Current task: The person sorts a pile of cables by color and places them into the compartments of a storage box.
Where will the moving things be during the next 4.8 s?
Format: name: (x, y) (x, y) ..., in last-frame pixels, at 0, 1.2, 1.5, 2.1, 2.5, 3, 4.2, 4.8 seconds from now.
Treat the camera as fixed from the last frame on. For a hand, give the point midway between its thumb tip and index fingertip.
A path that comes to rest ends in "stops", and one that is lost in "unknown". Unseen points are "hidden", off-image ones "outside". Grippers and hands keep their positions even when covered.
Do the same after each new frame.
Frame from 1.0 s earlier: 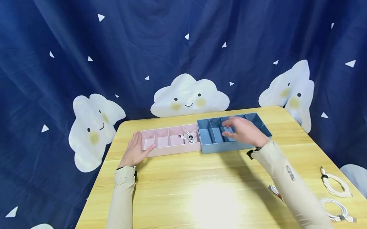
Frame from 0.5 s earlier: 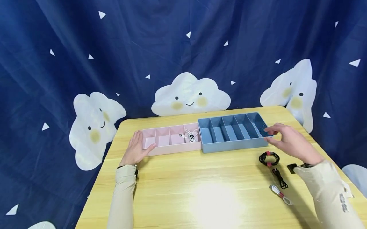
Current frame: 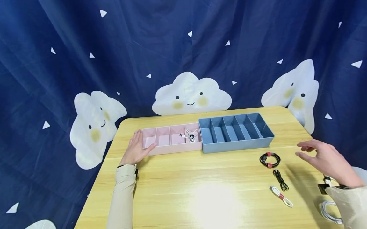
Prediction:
white coiled cable with black strap: (329, 181) (333, 185) (333, 185) (293, 169) (286, 167) stops
white coiled cable with gray strap: (331, 212) (331, 212) (331, 209) (291, 186) (283, 183) stops

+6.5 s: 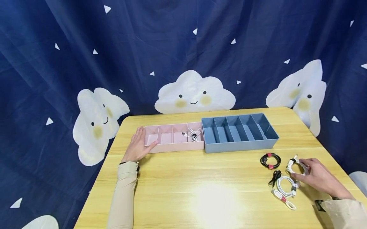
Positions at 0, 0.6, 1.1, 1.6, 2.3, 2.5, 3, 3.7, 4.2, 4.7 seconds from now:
white coiled cable with black strap: (297, 168) (296, 165) (287, 159) (274, 150) (267, 145) (264, 143) (258, 141) (249, 137) (244, 136) (239, 133)
right hand: (296, 169) (295, 167) (285, 160) (271, 152) (264, 147) (261, 146) (256, 142) (247, 139) (241, 137) (236, 135)

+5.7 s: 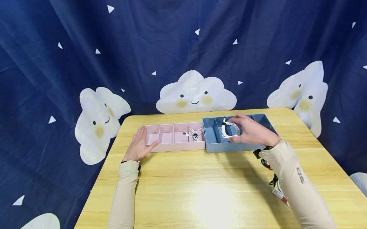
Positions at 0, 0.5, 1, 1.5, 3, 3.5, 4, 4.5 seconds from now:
white coiled cable with black strap: (231, 130) (226, 128) (222, 127) (217, 126) (197, 126) (195, 126) (192, 127) (190, 128)
right hand: (228, 130) (223, 129) (219, 128) (214, 127) (195, 126) (192, 126) (189, 127) (186, 128)

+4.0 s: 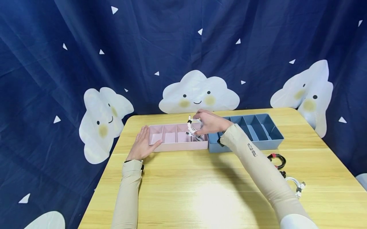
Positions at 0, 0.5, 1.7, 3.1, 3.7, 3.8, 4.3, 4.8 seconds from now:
white coiled cable with black strap: (195, 127) (193, 128) (187, 129) (185, 130) stops
right hand: (192, 127) (189, 128) (184, 131) (183, 133) (181, 130) (181, 129) (180, 128) (178, 127)

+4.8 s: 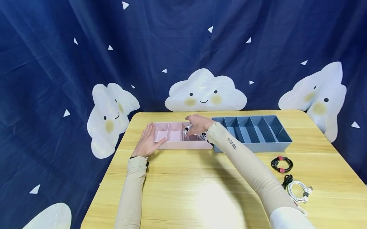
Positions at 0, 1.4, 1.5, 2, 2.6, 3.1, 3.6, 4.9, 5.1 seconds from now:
right hand: (184, 126) (185, 126) (186, 126) (192, 124) (205, 123) (222, 123) (242, 124) (273, 138) (275, 141)

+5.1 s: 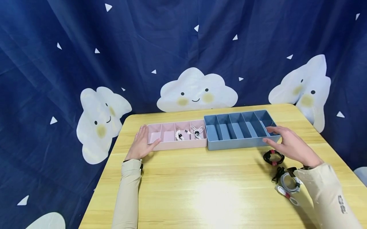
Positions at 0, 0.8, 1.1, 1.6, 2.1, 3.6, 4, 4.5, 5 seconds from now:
right hand: (265, 135) (269, 145) (271, 148) (273, 152) (272, 157) (271, 160) (271, 160) (268, 158) (267, 155)

